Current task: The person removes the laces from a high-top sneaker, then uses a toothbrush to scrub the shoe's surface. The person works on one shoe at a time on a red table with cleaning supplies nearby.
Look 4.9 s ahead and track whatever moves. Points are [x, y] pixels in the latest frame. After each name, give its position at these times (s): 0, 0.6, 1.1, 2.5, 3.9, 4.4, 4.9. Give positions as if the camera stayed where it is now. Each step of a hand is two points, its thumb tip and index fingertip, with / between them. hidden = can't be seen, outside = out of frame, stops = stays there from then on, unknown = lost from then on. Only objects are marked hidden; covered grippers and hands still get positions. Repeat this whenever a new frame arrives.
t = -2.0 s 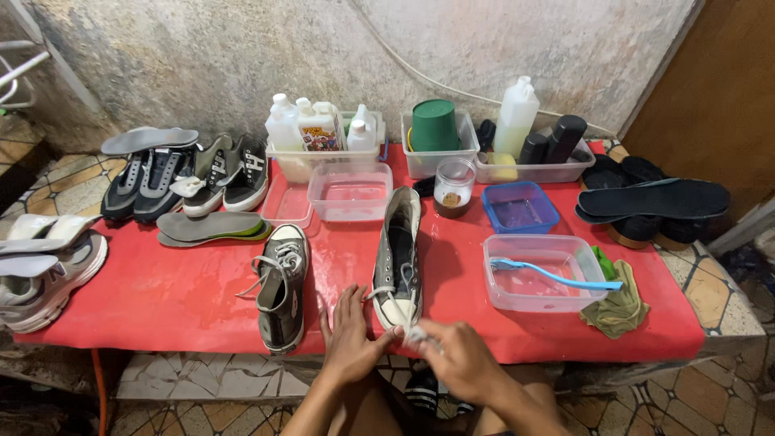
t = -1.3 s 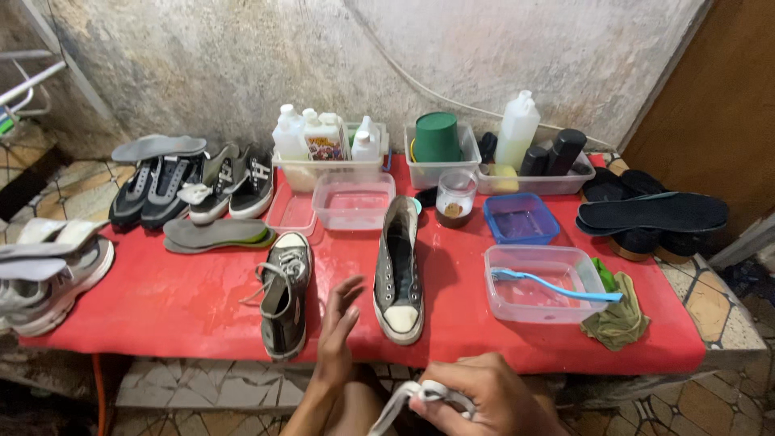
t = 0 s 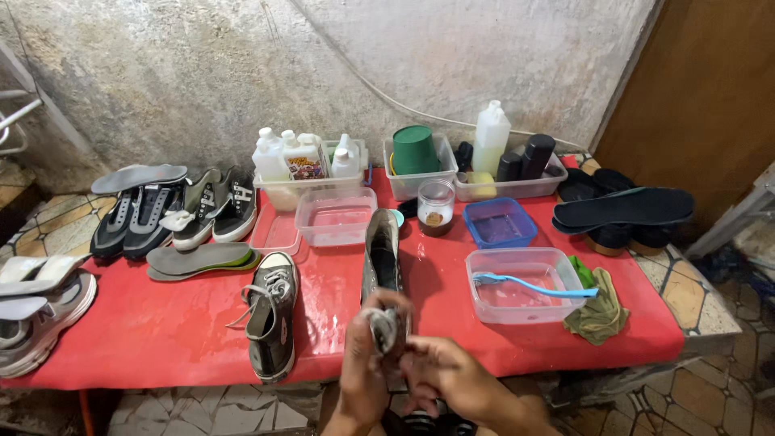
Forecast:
off-white shoelace: [385, 329] [422, 333] [463, 188] [431, 176] hidden hidden hidden
left hand: [363, 329]/[403, 323] [439, 358]/[427, 305] [404, 339]/[365, 285] [411, 343]/[376, 283] stops
right hand: [403, 358]/[409, 370] [433, 308]/[415, 298] [461, 195]/[463, 177] [434, 160]/[431, 162] [422, 211]/[447, 182] [427, 209]/[452, 184] [424, 216]/[447, 186]

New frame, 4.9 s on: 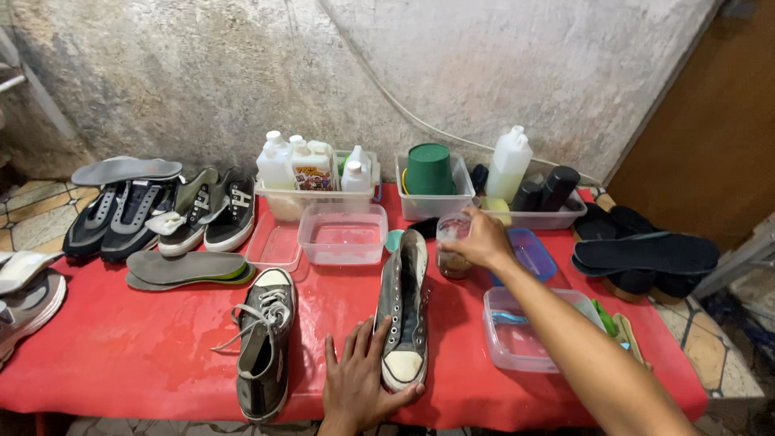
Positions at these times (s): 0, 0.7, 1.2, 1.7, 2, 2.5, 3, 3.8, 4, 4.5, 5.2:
dark high-top sneaker with white toe cap: [403, 312] [403, 312] [403, 312] [403, 312] [403, 312] [403, 304] [406, 292] [403, 308] [409, 311] stops
left hand: [423, 384]/[389, 315] [424, 384]/[389, 315] [423, 385]/[389, 315] [423, 385]/[388, 316] [424, 396]/[387, 317] [421, 387]/[378, 316] [406, 332]/[406, 314] [404, 360]/[386, 302] [406, 365]/[397, 315] [406, 362]/[383, 329] [393, 309]/[368, 280]
right hand: [440, 242]/[464, 211] [430, 242]/[456, 210] [432, 244]/[456, 209] [429, 242]/[455, 210] [439, 242]/[464, 204] [403, 364]/[412, 314] [415, 315]/[419, 303] [438, 356]/[423, 356] [431, 330]/[409, 321] [419, 329]/[419, 317] [403, 330]/[405, 329]

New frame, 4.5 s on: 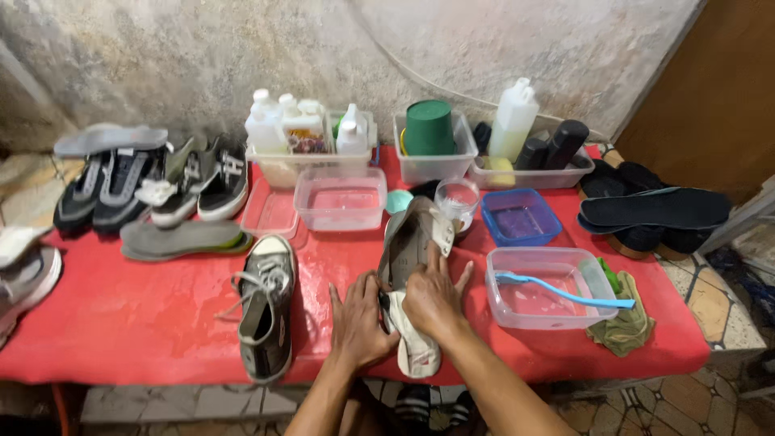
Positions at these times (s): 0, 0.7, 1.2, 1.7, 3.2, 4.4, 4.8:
dark high-top sneaker with white toe cap: [412, 279] [409, 273] [409, 275] [404, 279] [398, 297] [405, 308] [411, 309]
left hand: [408, 324]/[384, 292] [394, 272]/[368, 243] [382, 271]/[378, 256] [393, 271]/[379, 247] [402, 330]/[418, 328] [392, 331]/[402, 322] [402, 340]/[407, 340]
right hand: [420, 291]/[421, 280] [404, 293]/[407, 291] [407, 296]/[409, 288] [405, 300]/[408, 290] [424, 361]/[435, 281] [438, 349]/[441, 290] [443, 342]/[441, 294]

